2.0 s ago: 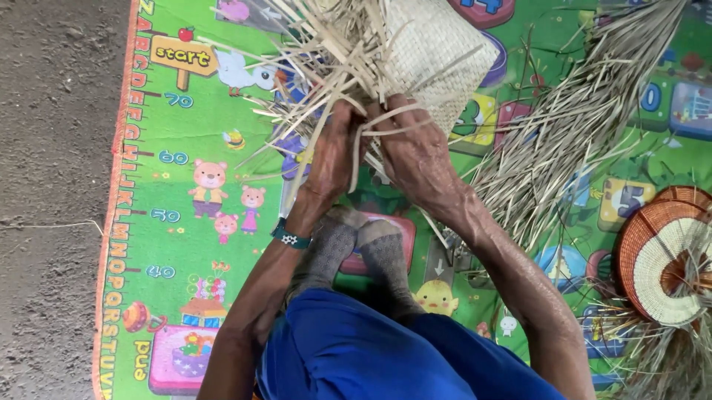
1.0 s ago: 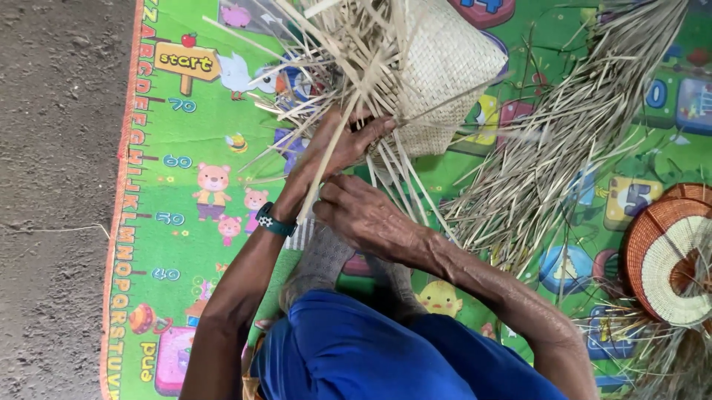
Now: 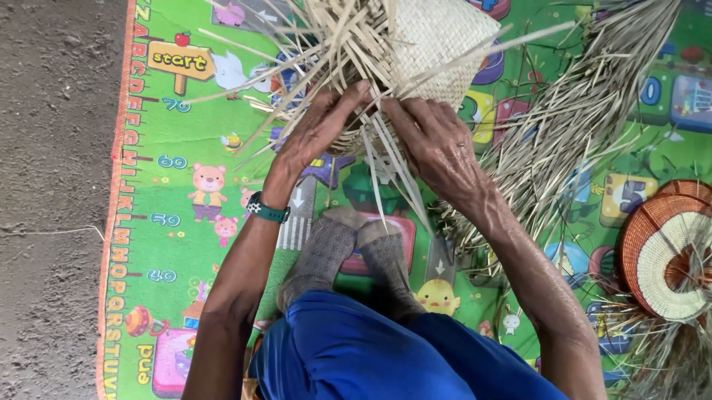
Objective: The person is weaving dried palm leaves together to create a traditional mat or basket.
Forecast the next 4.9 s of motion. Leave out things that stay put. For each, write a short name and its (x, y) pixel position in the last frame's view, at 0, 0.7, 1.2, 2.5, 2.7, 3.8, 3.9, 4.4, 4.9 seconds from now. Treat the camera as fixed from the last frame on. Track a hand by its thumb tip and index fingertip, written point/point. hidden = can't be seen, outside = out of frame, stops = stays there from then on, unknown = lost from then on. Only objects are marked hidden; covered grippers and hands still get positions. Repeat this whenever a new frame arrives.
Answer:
partly woven palm-leaf basket: (412, 58) (412, 58) (411, 55) (378, 52) (382, 57) (375, 76) (372, 74) (365, 69) (364, 79)
left hand: (358, 91)/(353, 125) (374, 108)/(375, 123) (390, 107)/(384, 120) (364, 108)/(342, 80) (344, 100)/(330, 81) (359, 131)/(351, 121) (361, 121)/(350, 126) (331, 114)/(337, 124) (340, 156)/(334, 163)
right hand: (394, 122)/(387, 106) (399, 101)/(399, 102) (392, 88)/(397, 90) (369, 117)/(371, 112) (334, 191)/(341, 197) (342, 209)/(334, 211) (337, 209)/(332, 211) (322, 220)/(314, 209) (338, 131)/(339, 125)

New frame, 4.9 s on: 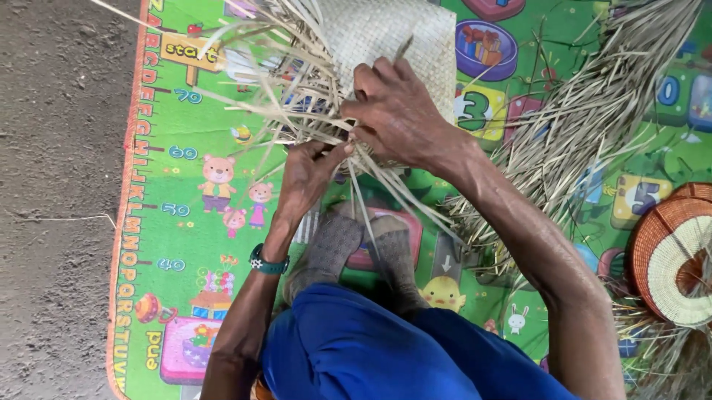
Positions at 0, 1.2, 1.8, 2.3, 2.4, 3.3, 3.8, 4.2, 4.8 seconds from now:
partly woven palm-leaf basket: (376, 73) (405, 77) (399, 78) (399, 77) (398, 77) (397, 76) (398, 77) stops
left hand: (350, 152)/(344, 158) (347, 144)/(358, 138) (345, 135)/(354, 139) (343, 136)/(357, 140) (338, 137)/(357, 139) (346, 140)/(356, 143) (349, 141)/(358, 147) (355, 146)/(360, 138) (359, 139)/(359, 144)
right hand: (349, 127)/(350, 121) (365, 113)/(393, 88) (367, 122)/(368, 116) (360, 132)/(349, 131) (363, 134)/(352, 138) (352, 138)/(356, 139) (351, 130)/(348, 129) (362, 117)/(373, 122) (441, 25)/(453, 16)

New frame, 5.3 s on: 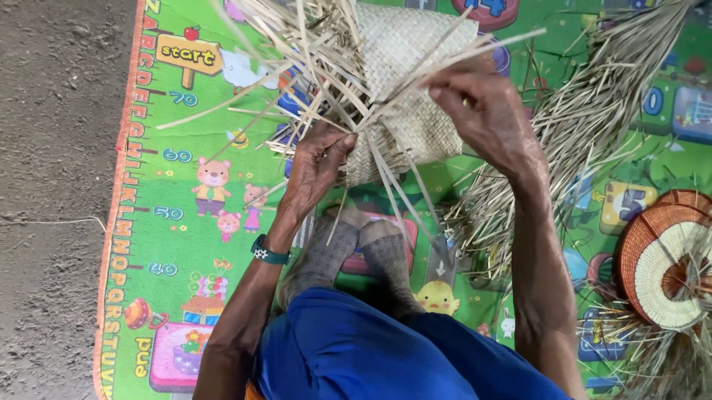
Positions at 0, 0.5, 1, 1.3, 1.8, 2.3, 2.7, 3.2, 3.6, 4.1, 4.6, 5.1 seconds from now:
right hand: (434, 93)/(427, 94) (384, 120)/(373, 103) (370, 126)/(370, 132) (388, 186)/(390, 177) (424, 104)/(401, 96) (355, 123)/(355, 118) (362, 108)/(362, 109) (367, 123)/(357, 121) (368, 140)/(359, 137) (390, 139)/(370, 131) (365, 134)/(360, 131) (351, 137)/(352, 141)

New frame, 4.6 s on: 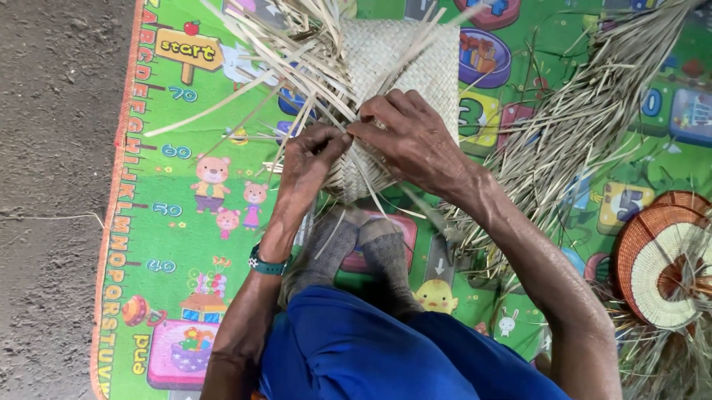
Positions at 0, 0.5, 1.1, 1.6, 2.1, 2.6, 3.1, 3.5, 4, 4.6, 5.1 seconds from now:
right hand: (364, 134)/(359, 131) (350, 137)/(351, 141) (344, 122)/(340, 123) (365, 130)/(365, 128) (353, 139)/(353, 139) (357, 122)/(349, 122) (355, 130)/(348, 119) (351, 120)/(349, 128) (373, 159)/(364, 156) (376, 142)/(370, 126) (373, 129)/(368, 132)

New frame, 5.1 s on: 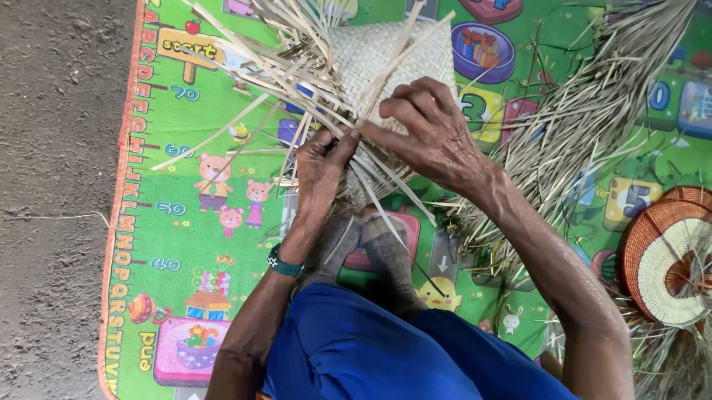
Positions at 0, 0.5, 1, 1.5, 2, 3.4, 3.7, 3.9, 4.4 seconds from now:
partly woven palm-leaf basket: (383, 98) (392, 100) (381, 103) (381, 102) (380, 103) (440, 50) (575, 36) (593, 90) (444, 83)
left hand: (356, 135)/(355, 131) (360, 142)/(357, 152) (362, 141)/(364, 148) (353, 138)/(354, 150) (349, 132)/(354, 156) (439, 19)/(422, 34) (533, 30)/(499, 59) (514, 117)/(487, 143) (394, 144)/(395, 142)
right hand: (376, 125)/(371, 128) (364, 123)/(354, 119) (365, 101)/(372, 99) (365, 124)/(361, 126) (361, 132)/(356, 130) (401, 135)/(400, 113) (479, 141)/(480, 112) (492, 198)/(492, 176) (443, 165)/(432, 160)

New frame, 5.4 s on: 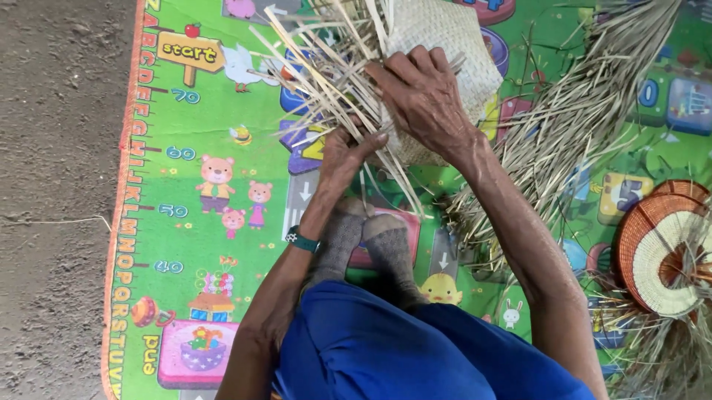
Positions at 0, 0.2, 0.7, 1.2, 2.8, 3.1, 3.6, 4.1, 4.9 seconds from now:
left hand: (383, 141)/(377, 133) (384, 139)/(375, 139) (385, 137)/(376, 122) (388, 134)/(371, 93) (385, 127)/(377, 104) (386, 120)/(366, 95) (388, 110)/(353, 80) (375, 102)/(377, 126) (393, 105)/(390, 107)
right hand: (378, 85)/(369, 66) (380, 76)/(374, 62) (388, 85)/(380, 88) (399, 79)/(388, 85) outside (410, 70)/(405, 52) (389, 102)/(383, 99) (346, 177)/(339, 173) (333, 205)/(332, 201)

